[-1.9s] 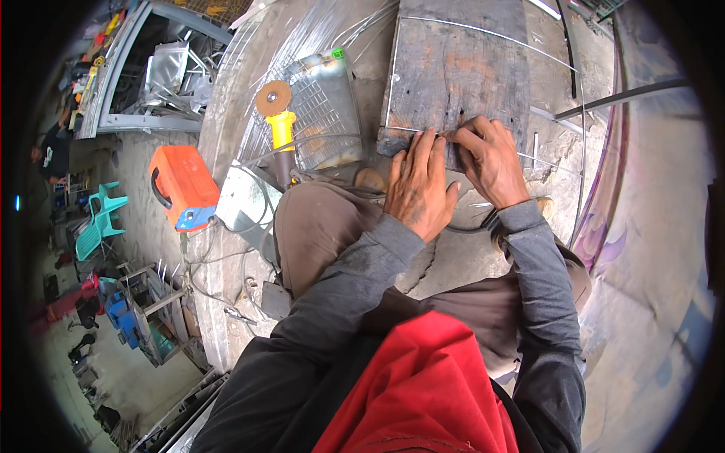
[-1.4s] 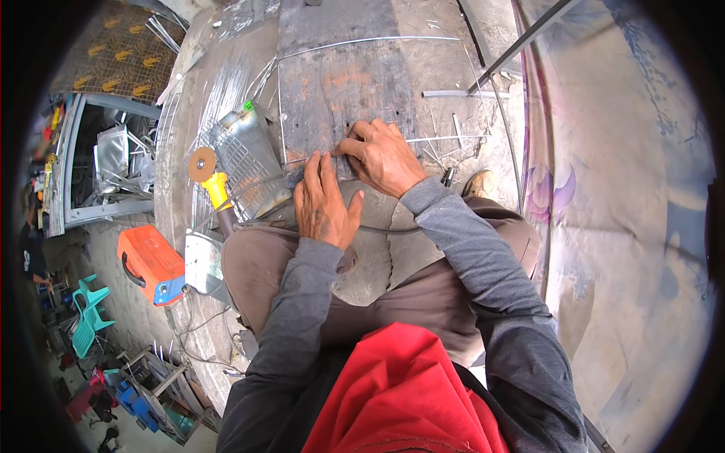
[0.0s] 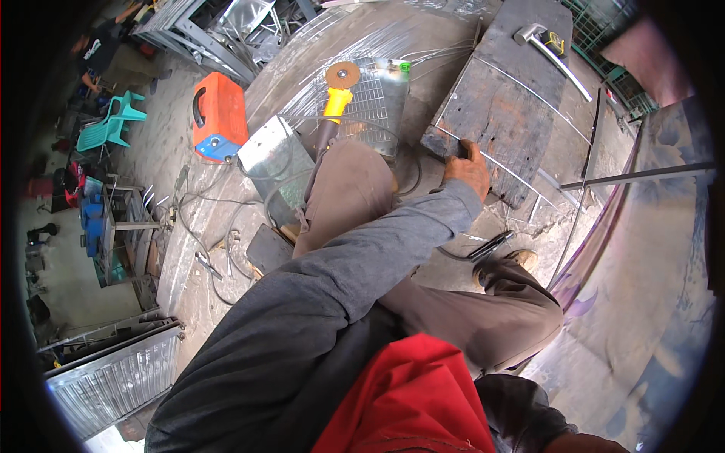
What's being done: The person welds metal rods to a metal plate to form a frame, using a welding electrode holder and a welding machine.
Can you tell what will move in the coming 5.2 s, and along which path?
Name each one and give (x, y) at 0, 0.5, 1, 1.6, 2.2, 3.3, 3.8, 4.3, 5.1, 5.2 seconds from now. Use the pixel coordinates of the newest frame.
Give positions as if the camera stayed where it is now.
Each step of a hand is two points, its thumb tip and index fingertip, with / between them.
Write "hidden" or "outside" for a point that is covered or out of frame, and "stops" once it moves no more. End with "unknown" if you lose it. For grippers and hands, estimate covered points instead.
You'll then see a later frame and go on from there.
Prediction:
metal welding ground clamp: hidden hidden (344, 159) (344, 159) (344, 159) (344, 159) (344, 159) (337, 169) (434, 232) (449, 243)
left hand: (471, 179)/(468, 155) (470, 177)/(467, 152) (487, 179)/(481, 161) (478, 181)/(473, 155) (480, 180)/(477, 162) (493, 176)/(487, 157) (497, 188)/(493, 172) (479, 187)/(478, 169) (507, 190)/(479, 169) (493, 181)/(477, 171)

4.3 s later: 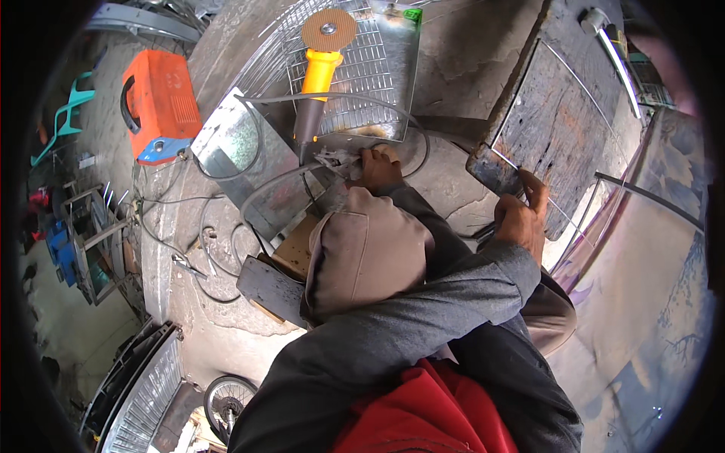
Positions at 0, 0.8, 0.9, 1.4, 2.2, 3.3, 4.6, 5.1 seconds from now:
metal welding ground clamp: (339, 161) (462, 253) (476, 265) (562, 273) (578, 249) (574, 249) (572, 248) (569, 241)
left hand: (522, 219)/(523, 193) (549, 227)/(522, 191) (539, 217)/(520, 193) (499, 199)/(498, 168) (500, 202)/(508, 156) (502, 208)/(508, 160) stops
right hand: (336, 162)/(352, 137) (462, 238)/(468, 222) (482, 258)/(469, 249) (550, 275)/(530, 264) (570, 256)/(548, 239) stops

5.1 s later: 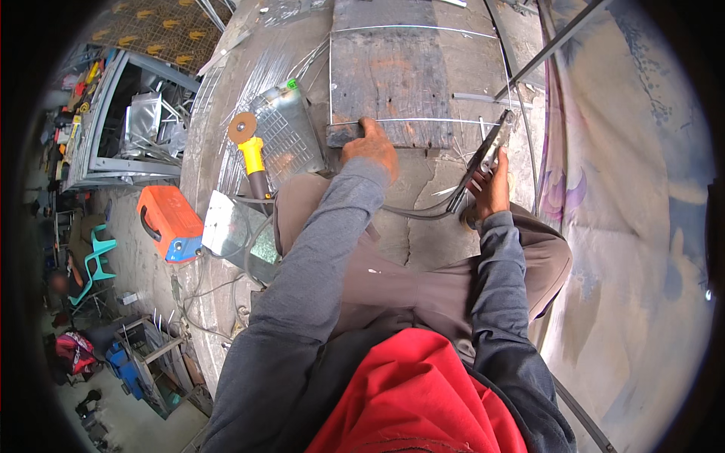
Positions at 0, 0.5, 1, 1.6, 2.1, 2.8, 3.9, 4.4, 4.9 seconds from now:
rectangular metal rod frame: (412, 120) (410, 120) (405, 119) (392, 119) (392, 119) (392, 119) (392, 120) (395, 121) (413, 120)
metal welding ground clamp: (493, 140) (490, 140) (454, 125) (406, 121) (414, 116) (403, 113) (407, 116) (398, 122) (401, 121)
left hand: (379, 156)/(365, 123) (382, 158)/(366, 126) (379, 158)/(367, 123) (385, 159)/(372, 124) (386, 158)/(377, 126) (398, 145)/(384, 117) (419, 162)/(414, 116) (407, 164)/(405, 122) (411, 167)/(405, 125)
right hand: (503, 152)/(484, 160) (496, 147)/(476, 158) (450, 156)/(461, 151) (408, 136)/(423, 146) (422, 132)/(434, 116) (417, 133)/(424, 120) (421, 135)/(428, 129) (481, 183)/(478, 189) (453, 206)/(465, 213)

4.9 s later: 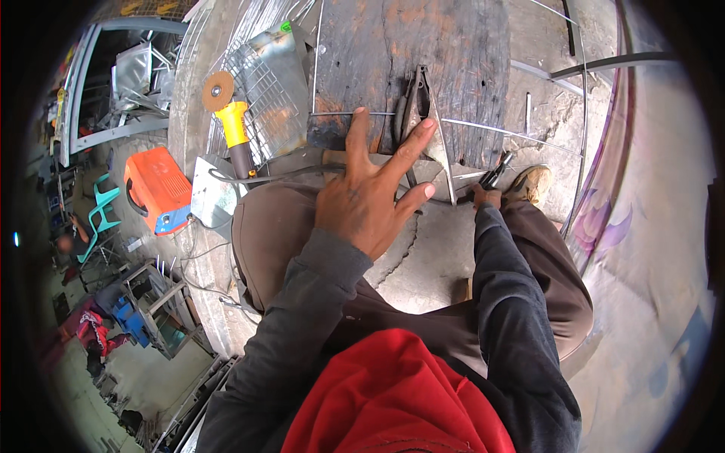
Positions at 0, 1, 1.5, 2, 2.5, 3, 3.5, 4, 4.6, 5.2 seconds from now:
rectangular metal rod frame: (444, 120) (444, 115) (417, 111) (415, 113) (416, 111) (418, 111) hidden hidden (414, 111) (421, 108)
metal welding ground clamp: (425, 119) (427, 118) (430, 114) (429, 108) (427, 109) (426, 104) hidden hidden (424, 104) (429, 101)
black welding electrode holder: (494, 176) (537, 279) (473, 422) (431, 367) (378, 328) (370, 318) (364, 315) (368, 312) (361, 314) (352, 332)
left hand: (427, 191)/(430, 127) (436, 163)/(431, 113) (443, 163)/(442, 112) (458, 165)/(443, 109) (468, 162)/(441, 104) (467, 160)/(442, 104) unknown
right hand: (474, 184)/(487, 193) (518, 261)/(513, 256) (455, 429)/(520, 334) (383, 383)/(489, 333) (361, 350)/(415, 319) (354, 346)/(411, 313) (349, 344)/(403, 310) (352, 343)/(411, 304) (350, 343)/(409, 307) (345, 352)/(407, 323)

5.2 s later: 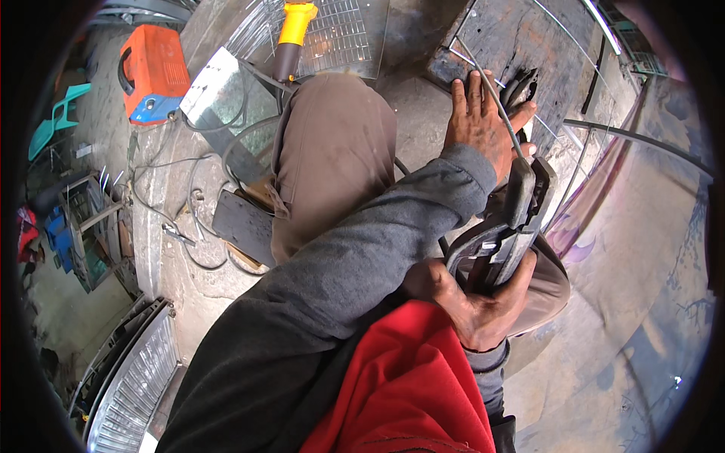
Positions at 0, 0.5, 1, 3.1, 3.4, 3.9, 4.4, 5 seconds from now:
black welding electrode holder: (514, 224) (501, 223) (501, 218) (507, 216) (518, 225) (523, 227) (568, 295) (562, 276)
left hand: (532, 148)/(532, 101) (531, 148)/(532, 101) (531, 148)/(532, 101) (523, 147)/(520, 101) (528, 152)/(529, 106) (528, 151)/(528, 105) (531, 149)/(529, 103) (514, 154)/(528, 101)
right hand: (429, 273)/(511, 242) (428, 268)/(498, 237) (430, 264)/(499, 236) (429, 264)/(494, 235) (440, 267)/(503, 246) (440, 267)/(508, 242) (524, 300)/(556, 270) (539, 271)/(545, 259)

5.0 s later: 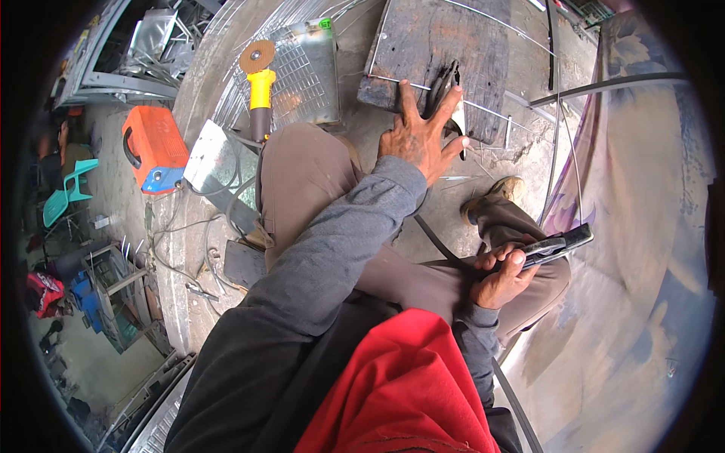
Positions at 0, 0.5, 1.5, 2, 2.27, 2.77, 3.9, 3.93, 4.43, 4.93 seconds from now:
rectangular metal rod frame: (455, 99) (459, 97) (459, 97) (469, 100) (487, 92) outside outside outside outside outside
metal welding ground clamp: (452, 100) (438, 99) (319, 74) hidden hidden hidden hidden hidden hidden hidden
black welding electrode holder: (548, 248) (538, 241) (526, 230) (541, 258) (545, 267) (532, 234) (500, 194) (491, 187) (474, 182) (462, 178)
left hand: (464, 146)/(458, 92) (435, 145)/(419, 140) (327, 81)/(308, 84) (513, 124)/(516, 112) (515, 110)/(510, 101) unknown
right hand: (518, 249)/(529, 238) (511, 245)/(524, 232) (490, 230)/(508, 218) (502, 247)/(519, 250) (518, 257)/(528, 256) (513, 229)/(520, 227) (477, 185)/(479, 191) (482, 187)/(481, 192) (465, 187)/(460, 193) (440, 183)/(443, 190)

